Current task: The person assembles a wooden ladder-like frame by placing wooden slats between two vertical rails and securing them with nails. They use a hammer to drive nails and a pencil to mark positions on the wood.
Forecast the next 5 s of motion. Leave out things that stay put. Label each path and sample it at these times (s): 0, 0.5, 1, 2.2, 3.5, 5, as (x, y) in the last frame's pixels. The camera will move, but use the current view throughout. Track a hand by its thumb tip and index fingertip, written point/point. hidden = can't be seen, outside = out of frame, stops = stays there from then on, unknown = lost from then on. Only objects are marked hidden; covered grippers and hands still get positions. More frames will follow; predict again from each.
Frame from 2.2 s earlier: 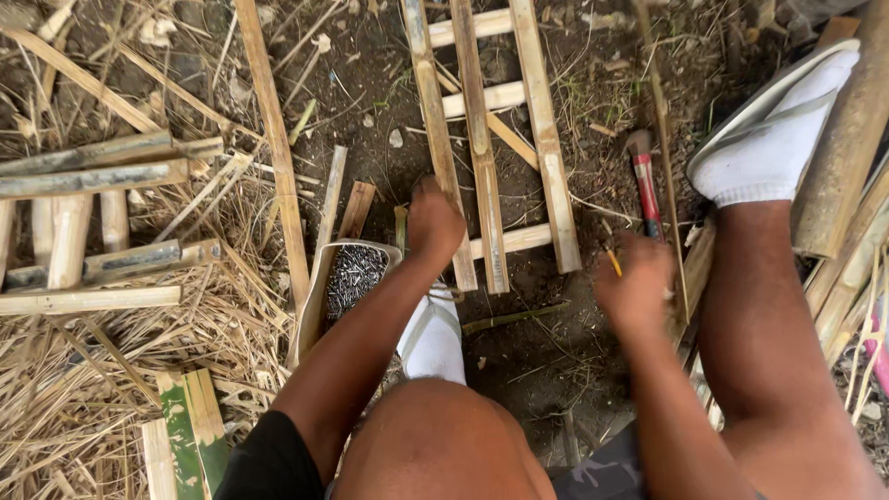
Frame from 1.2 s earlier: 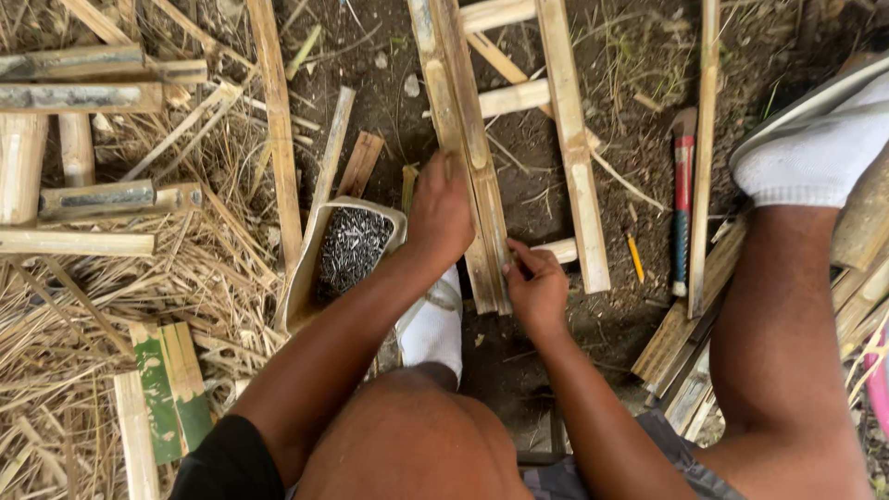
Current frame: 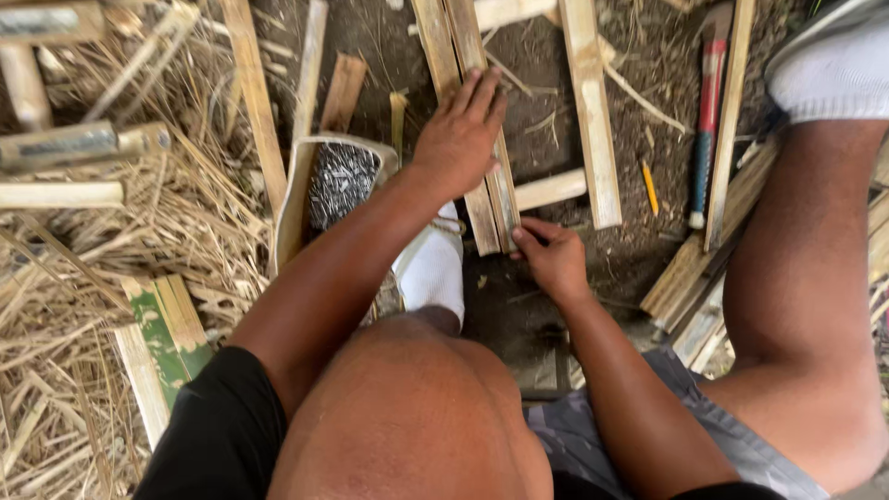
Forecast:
long tan bamboo slat: (475, 72) (474, 77) (474, 80) (501, 142) (505, 165) (469, 8)
yellow pencil: (650, 187) (650, 187) (650, 187) (537, 238) (534, 239) (497, 59)
left hand: (495, 166)/(499, 92) (494, 165)/(497, 88) (493, 165)/(496, 86) (497, 160)/(502, 84) (497, 163)/(503, 92) (504, 159)/(501, 114)
right hand: (517, 233)/(519, 222) (506, 246)/(500, 232) (503, 242)/(498, 232) (525, 228)/(532, 227) (518, 232)/(522, 229) (480, 54)/(484, 52)

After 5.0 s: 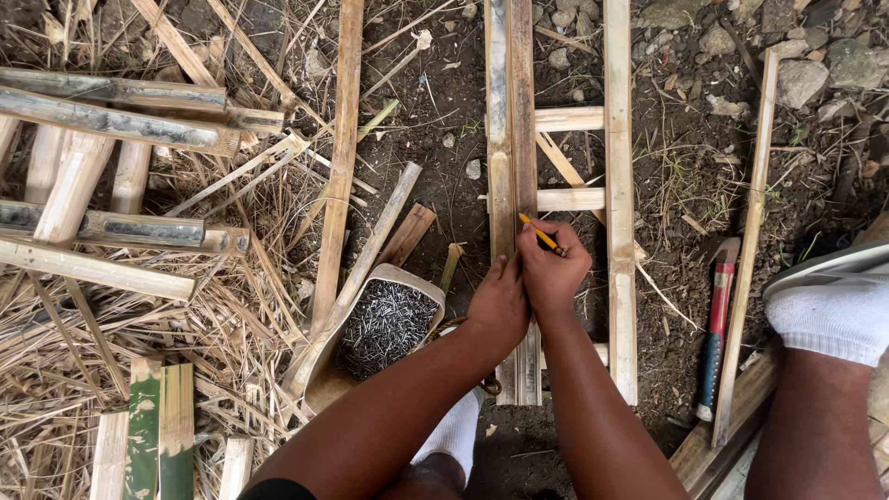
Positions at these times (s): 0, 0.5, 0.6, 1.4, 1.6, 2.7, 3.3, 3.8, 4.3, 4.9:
ladder-like bamboo frame: (564, 199) (564, 199) (564, 199) (564, 199) (564, 199) (565, 205) outside outside (48, 216) (48, 216)
long tan bamboo slat: (522, 187) (520, 184) (521, 192) (518, 192) (518, 193) (821, 191) (786, 180) (759, 172) (577, 151) (546, 195)
yellow pencil: (542, 235) (553, 194) (547, 166) (536, 159) (537, 159) (782, 386) (758, 390) (739, 392) (594, 329) (625, 262)
left hand: (529, 312)/(532, 272) (527, 308)/(537, 266) (528, 310)/(540, 268) (522, 314)/(533, 272) (519, 316)/(532, 274) (546, 218)/(503, 201) outside (93, 144)/(23, 79) (95, 278)/(47, 229) (374, 394)/(387, 381)
right hand: (529, 229)/(532, 227) (537, 191)/(542, 186) (532, 168)/(538, 158) (521, 148)/(527, 144) (521, 147)/(527, 144) (723, 333)/(737, 350) (719, 317)/(733, 331) (706, 358)/(721, 375) (559, 321)/(586, 328) (578, 300)/(611, 254)

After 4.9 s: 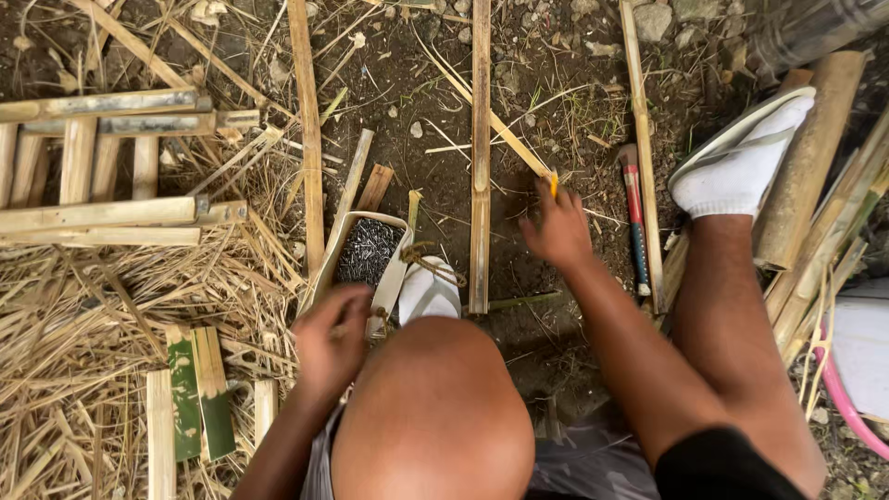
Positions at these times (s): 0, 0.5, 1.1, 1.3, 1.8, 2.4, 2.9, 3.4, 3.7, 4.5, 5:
long tan bamboo slat: (481, 146) (478, 166) (453, 179) (477, 169) (484, 175) (484, 175) (484, 175) (484, 175) (484, 175) (496, 185) (504, 181)
yellow pencil: (553, 186) (516, 129) (582, 161) (665, 127) hidden hidden hidden (577, 279) stops
short pale bamboo slat: (264, 417) (264, 417) (264, 417) (264, 417) (264, 417) (264, 417) (272, 401) (382, 321) (467, 258) (546, 249) (527, 242)
thin split bamboo scraps: (508, 136) (486, 120) (531, 132) (629, 108) (359, 280) outside hidden hidden hidden hidden hidden
left hand: (365, 304)/(373, 291) (490, 255)/(480, 248) (470, 220)/(460, 212) (489, 224)/(477, 213) (457, 9)/outside (35, 471)/(23, 464) (281, 441)/(266, 435) (159, 403)/(129, 382) (396, 290)/(402, 270) (491, 290)/(480, 291) (493, 267)/(493, 262)
right hand: (525, 226)/(542, 183) (498, 192)/(518, 140) (565, 183)/(567, 182) (627, 152)/(627, 151) (456, 164)/(462, 155) (587, 238)/(595, 225) (595, 282)/(607, 269) (571, 300)/(585, 285) (549, 283)/(575, 249) (562, 268)/(558, 246) (544, 258)/(537, 241)

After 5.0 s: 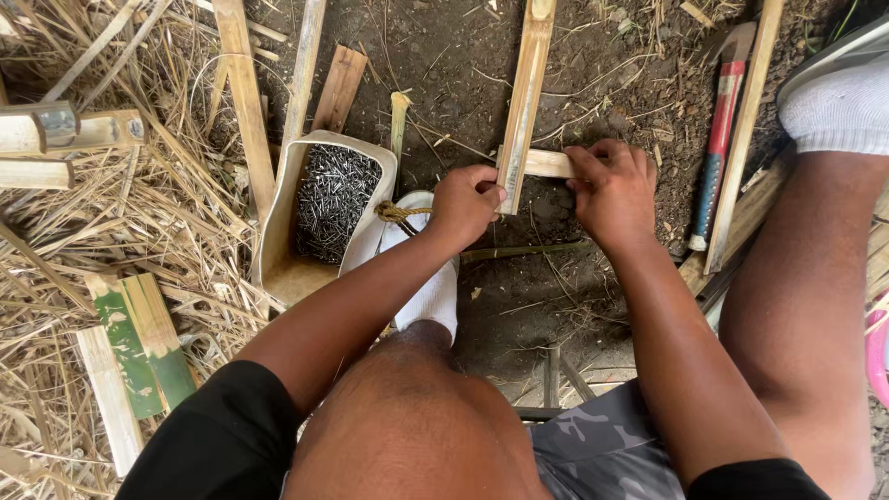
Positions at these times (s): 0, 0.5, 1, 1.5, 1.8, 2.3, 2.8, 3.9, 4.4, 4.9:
long tan bamboo slat: (532, 62) (545, 36) stops
long pale bamboo slat: (750, 111) (750, 111) (750, 111) (750, 111) (750, 111) (750, 111) (769, 28) (791, 103) outside outside
red-handled claw hammer: (720, 136) (720, 136) (720, 136) (733, 121) (721, 133) (772, 161) (669, 217) stops
short pale bamboo slat: (556, 164) (573, 170) stops
small metal nail: hidden hidden hidden hidden (388, 206) (492, 177) (470, 203) hidden hidden hidden
left hand: (504, 190)/(505, 182) (475, 240)/(475, 229) (331, 212)/(339, 188) (320, 205)/(312, 205) (376, 203)/(373, 194) (489, 177)/(490, 165) (472, 202)/(473, 197) (512, 133)/(526, 135) (485, 118)/(482, 100) (463, 69)/(451, 46)
right hand: (574, 181)/(568, 157) (652, 177)/(663, 144) (724, 159)/(755, 147) (710, 141)/(737, 128) (687, 202)/(733, 192) (690, 208)/(692, 216) (678, 219)/(711, 207) outside (625, 141)/(640, 112) (477, 193)/(473, 179)

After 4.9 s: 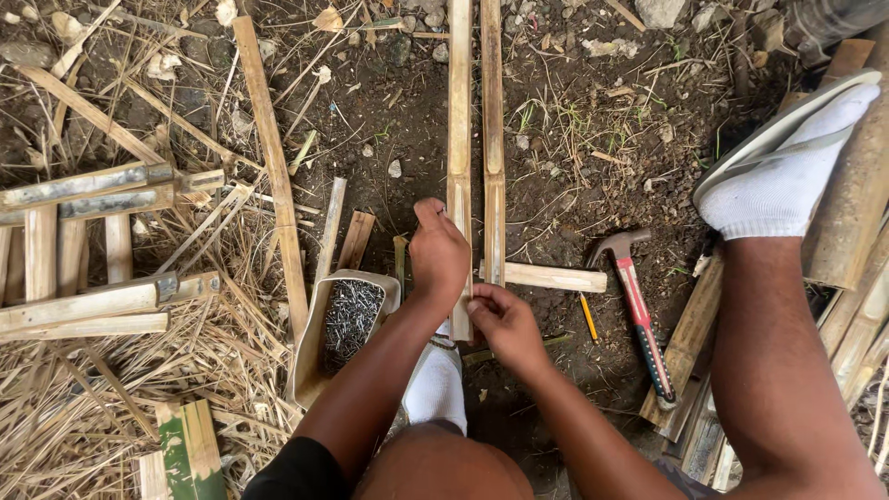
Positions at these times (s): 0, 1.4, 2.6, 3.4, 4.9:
long tan bamboo slat: (493, 146) (493, 146) (477, 161) (550, 166) (532, 217)
long pale bamboo slat: (460, 150) (591, 153) (458, 152) (497, 161) (506, 217)
small metal nail: hidden (457, 271) hidden hidden (480, 304)
left hand: (445, 217)/(434, 204) (458, 270)/(458, 264) (448, 258)/(447, 252) (476, 261)/(475, 254) (478, 307)/(479, 298)
right hand: (471, 305)/(467, 294) (574, 291)/(578, 285) (472, 290)/(481, 297) (534, 312)/(531, 298) (525, 333)/(525, 312)

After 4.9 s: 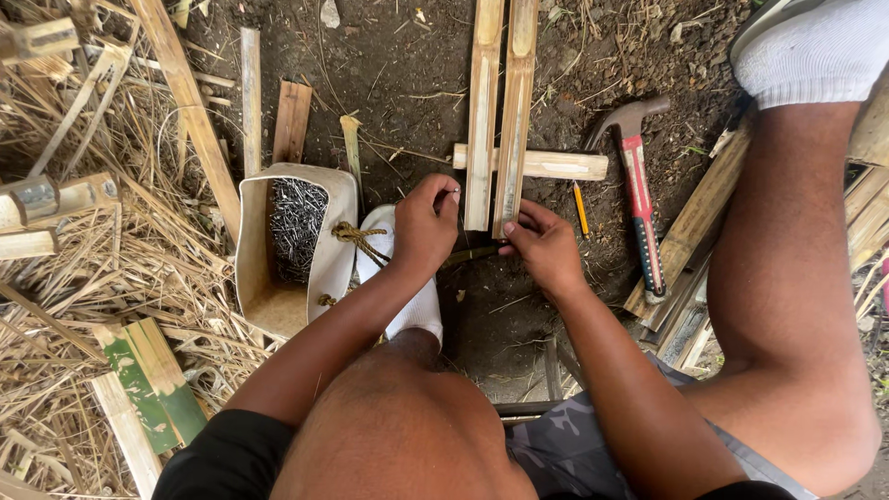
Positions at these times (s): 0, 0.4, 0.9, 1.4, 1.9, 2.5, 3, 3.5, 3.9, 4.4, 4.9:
long tan bamboo slat: (520, 76) (517, 78) (517, 91) (517, 107) (515, 128) (514, 128) (512, 132) (513, 129) (514, 117) (518, 20) outside
long pale bamboo slat: (485, 76) (484, 79) (484, 87) (486, 96) (484, 113) (484, 110) (484, 113) (484, 111) (483, 100) (486, 18) outside
yellow pencil: (579, 208) (579, 208) (575, 201) (493, 221) (487, 219) (479, 217) (478, 217) (476, 215) (499, 210) (522, 27) (485, 6)
left hand: (452, 197)/(453, 187) (458, 198)/(456, 191) (483, 147)/(497, 139) (489, 158)/(504, 146) (490, 160)/(503, 148) (490, 159)/(503, 147) (490, 155)/(503, 147) (488, 153)/(503, 148) (482, 156)/(501, 149) (484, 168)/(505, 145) (474, 179)/(490, 161)
right hand: (506, 224)/(507, 200) (503, 217)/(504, 192) (584, 211)/(594, 206) (488, 237)/(499, 228) (482, 233)/(490, 228) (477, 233)/(484, 228) (470, 232)/(478, 226) (472, 232)/(479, 225) (497, 223)/(503, 217) (517, 58)/(528, 49) (478, 35)/(479, 41)

